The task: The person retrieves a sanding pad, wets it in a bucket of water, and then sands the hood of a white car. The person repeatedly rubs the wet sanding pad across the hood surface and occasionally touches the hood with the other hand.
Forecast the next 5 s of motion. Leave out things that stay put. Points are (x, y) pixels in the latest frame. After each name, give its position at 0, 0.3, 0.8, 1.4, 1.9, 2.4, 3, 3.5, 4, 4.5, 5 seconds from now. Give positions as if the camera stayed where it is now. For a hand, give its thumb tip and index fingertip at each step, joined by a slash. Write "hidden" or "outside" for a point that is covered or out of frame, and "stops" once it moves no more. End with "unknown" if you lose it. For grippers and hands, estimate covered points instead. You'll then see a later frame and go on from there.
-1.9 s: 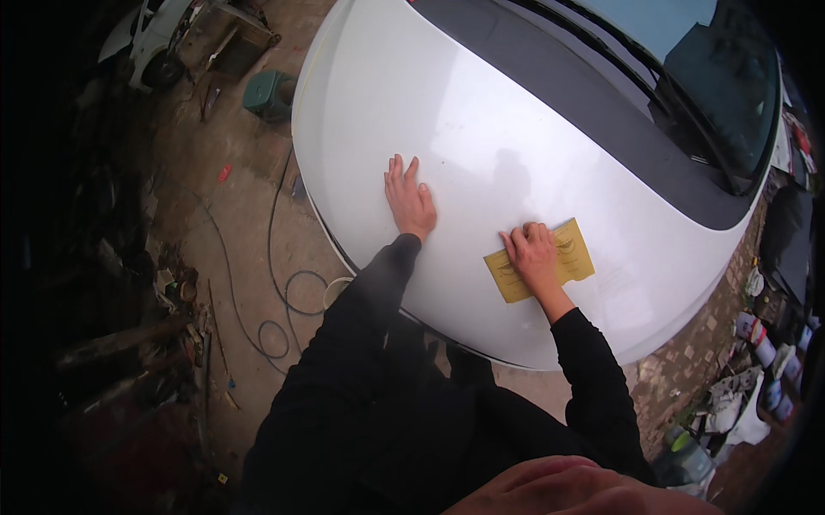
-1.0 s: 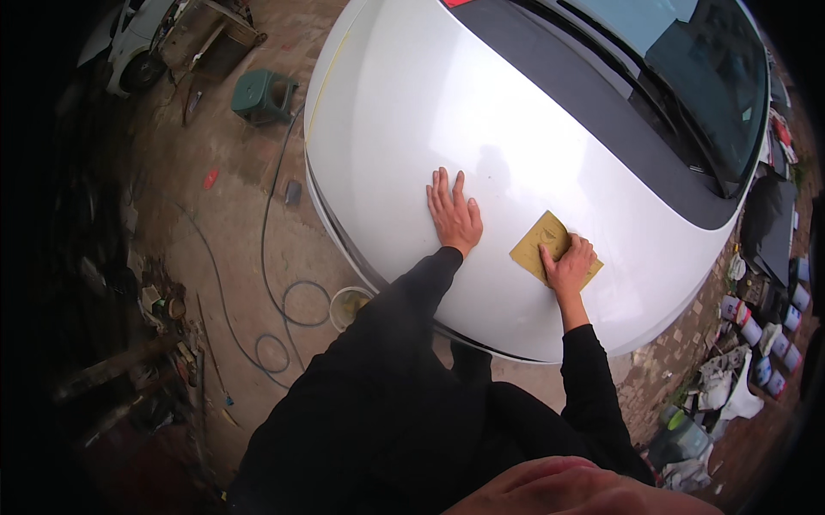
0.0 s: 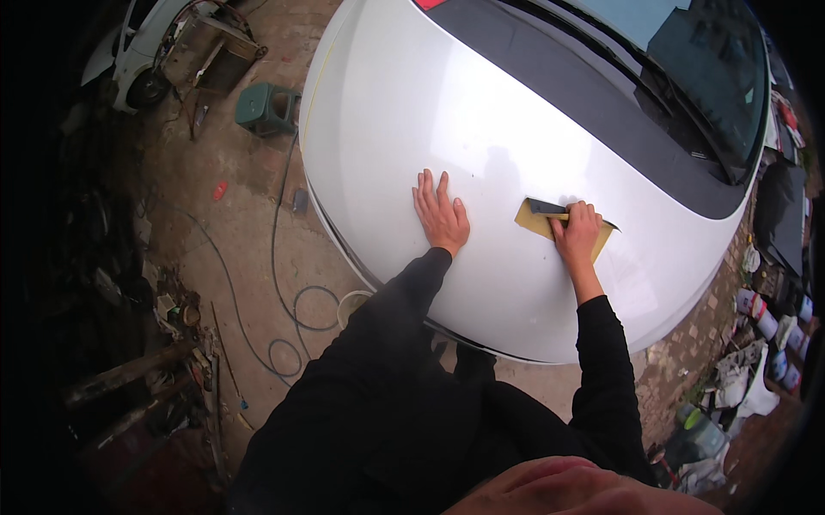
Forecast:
yellow-backed sandpaper sheet: (565, 225) (556, 251) (553, 239) (544, 224) (575, 156) (525, 248) (521, 253) (534, 187) (590, 171) (512, 322) (651, 248)
right hand: (553, 217)/(566, 212) (547, 250)/(553, 245) (541, 228)/(555, 224) (527, 214)/(545, 196) (563, 140)/(583, 124) (507, 236)/(523, 205) (499, 238)/(516, 204) (512, 175)/(535, 140) (573, 153)/(610, 134) (491, 316)/(506, 290) (655, 232)/(680, 242)

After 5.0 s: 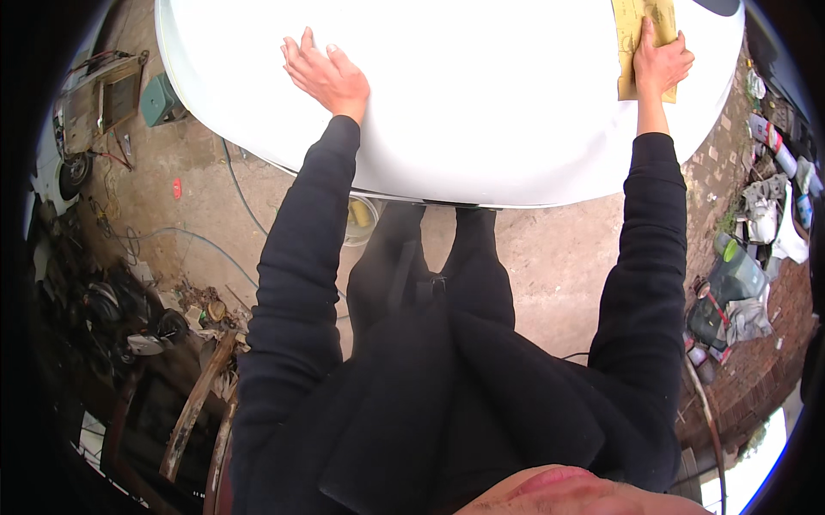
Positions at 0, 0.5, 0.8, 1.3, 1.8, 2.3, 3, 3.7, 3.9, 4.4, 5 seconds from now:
yellow-backed sandpaper sheet: (646, 45) (569, 167) (542, 197) (562, 171) (546, 151) (561, 131) (538, 128) (602, 147) (625, 141) (660, 107) (605, 117)
left hand: (337, 46)/(306, 30) (479, 136)/(521, 158) (513, 174)/(518, 168) (540, 183)/(514, 141) (529, 174)/(513, 147) (510, 151)/(495, 106) (495, 160)/(497, 158) (571, 157)/(570, 155) (605, 155)/(601, 151) (617, 100)/(604, 87) (574, 113)/(559, 99)
right hand: (644, 24)/(681, 38) (591, 198)/(602, 194) (561, 216)/(571, 208) (596, 183)/(565, 165) (563, 162)/(556, 138) (577, 148)/(605, 106) (606, 178)/(588, 133) (550, 194)/(623, 183) (584, 182)/(639, 168) (674, 147)/(677, 129) (586, 137)/(610, 104)

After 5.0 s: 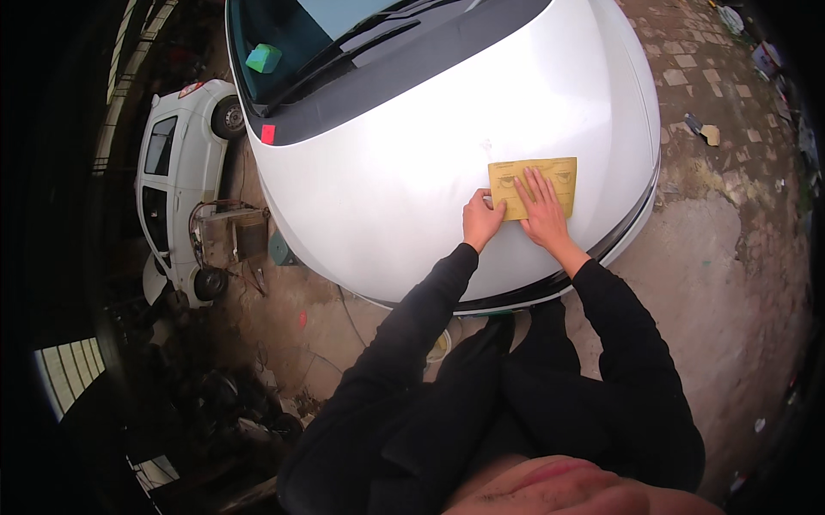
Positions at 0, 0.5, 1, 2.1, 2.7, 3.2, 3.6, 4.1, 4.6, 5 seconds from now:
yellow-backed sandpaper sheet: (532, 188) (547, 186) (579, 118) (619, 77) (578, 131) (554, 120) (586, 94) (557, 179) (595, 72) (547, 194)
left hand: (502, 202)/(493, 197) (392, 121)/(380, 103) (375, 92)/(362, 77) unknown
right hand: (526, 214)/(520, 177) (522, 196)/(530, 165) (555, 113)/(570, 93) (590, 70)/(602, 55) (552, 134)/(564, 109) (532, 129)/(535, 99) (556, 95)/(568, 72) (532, 182)/(541, 152) (567, 67)/(582, 50) (528, 205)/(529, 172)

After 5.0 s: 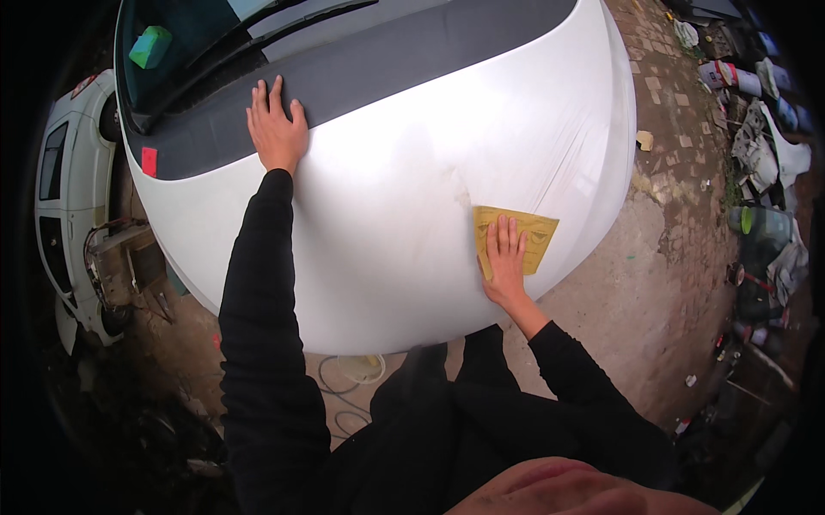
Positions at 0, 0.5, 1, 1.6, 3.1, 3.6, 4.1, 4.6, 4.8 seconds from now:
yellow-backed sandpaper sheet: (513, 241) (584, 122) (514, 235) (574, 116) (520, 220) (488, 238) (561, 101) (494, 218) (547, 133)
right hand: (489, 249)/(494, 214) (551, 115)/(570, 91) (481, 237)/(496, 203) (539, 106)/(560, 82) (484, 222)/(505, 193) (465, 252)/(470, 216) (520, 92)/(541, 67) (469, 239)/(470, 200) (511, 131)/(528, 99)

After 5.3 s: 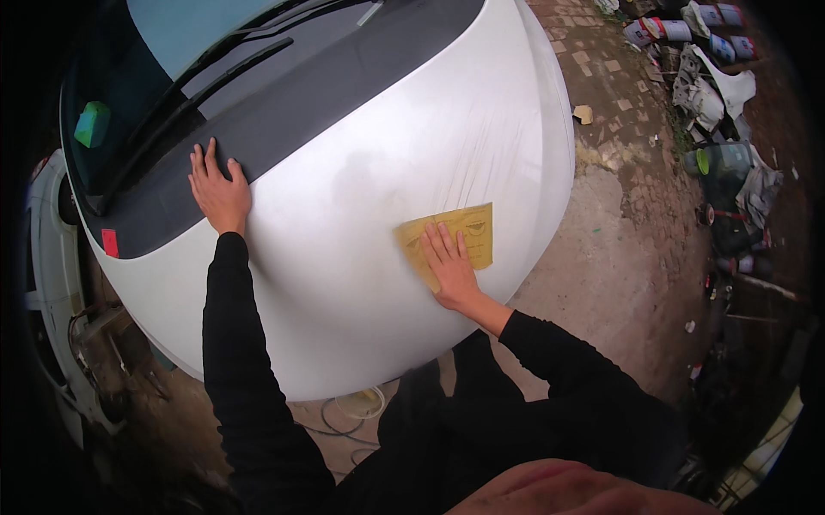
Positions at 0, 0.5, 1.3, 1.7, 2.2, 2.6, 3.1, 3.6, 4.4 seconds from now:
yellow-backed sandpaper sheet: (447, 241) (507, 81) (501, 79) (452, 234) (526, 72) (449, 253) (506, 60) (450, 215) (510, 109)
right hand: (432, 259)/(425, 221) (473, 79)/(487, 53) (464, 77)/(480, 49) (433, 248)/(429, 207) (496, 65)/(513, 46) (432, 270)/(423, 233) (472, 59)/(484, 33) (428, 235)/(426, 198) (477, 110)/(488, 78)

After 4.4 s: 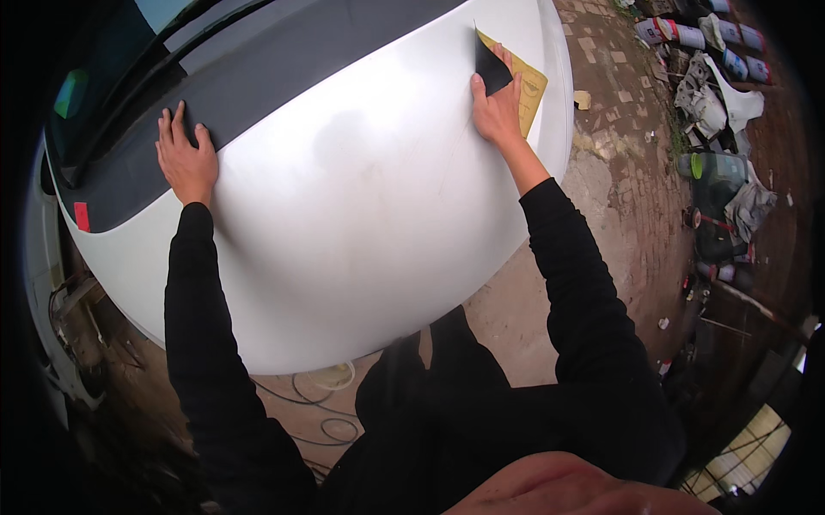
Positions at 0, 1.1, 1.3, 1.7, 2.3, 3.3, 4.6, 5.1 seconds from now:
yellow-backed sandpaper sheet: (511, 85) (483, 110) (433, 204) (525, 58) (459, 152) hidden (472, 131) (436, 179)
right hand: (474, 82)/(491, 51) (443, 118)/(460, 78) (409, 224)/(411, 182) (488, 44)/(510, 26) (431, 160)/(439, 122) unknown

